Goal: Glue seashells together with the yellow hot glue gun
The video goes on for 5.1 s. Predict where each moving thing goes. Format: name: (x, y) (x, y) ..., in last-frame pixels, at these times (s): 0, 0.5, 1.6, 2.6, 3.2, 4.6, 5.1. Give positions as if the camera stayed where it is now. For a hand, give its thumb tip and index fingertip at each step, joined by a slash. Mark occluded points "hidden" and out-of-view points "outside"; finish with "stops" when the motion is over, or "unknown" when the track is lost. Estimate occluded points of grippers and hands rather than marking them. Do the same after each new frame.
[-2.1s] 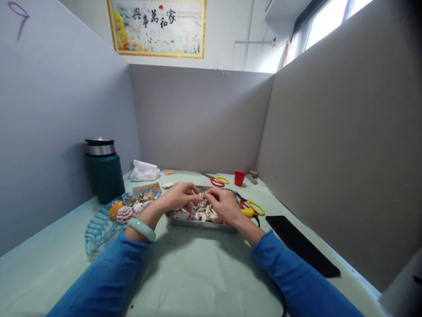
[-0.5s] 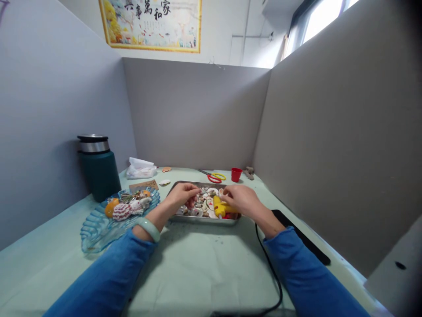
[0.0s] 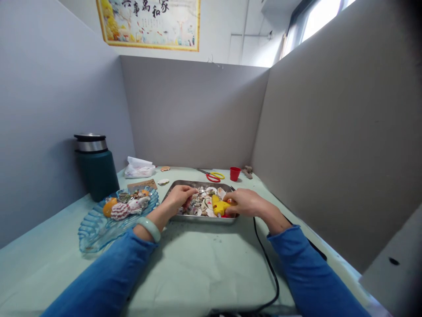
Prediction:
yellow hot glue gun: (220, 205) (226, 175) (226, 173) (224, 178) (222, 181) stops
white seashell with pink markings: (208, 202) (208, 202) (218, 192) (203, 188) stops
left hand: (199, 189)/(196, 196) (207, 198)/(206, 200) (209, 189)/(206, 191) (203, 186)/(201, 186) stops
right hand: (227, 210)/(226, 203) (231, 178)/(229, 185) (222, 186)/(221, 182) (216, 186)/(221, 195) (214, 190)/(219, 197) stops

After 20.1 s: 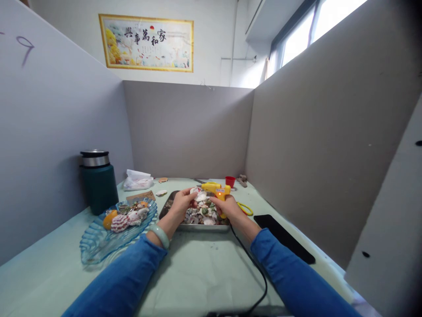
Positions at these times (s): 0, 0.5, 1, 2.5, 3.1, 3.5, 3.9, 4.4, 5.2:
white seashell with pink markings: (198, 194) (196, 192) (204, 198) (202, 194) (205, 198) stops
left hand: (201, 193)/(201, 190) (199, 192)/(198, 188) (209, 198)/(209, 194) (203, 195)/(202, 188) (208, 198)/(207, 198) (210, 198)/(208, 200) (212, 200)/(209, 197) (210, 199)/(210, 197) (209, 195)/(209, 196)

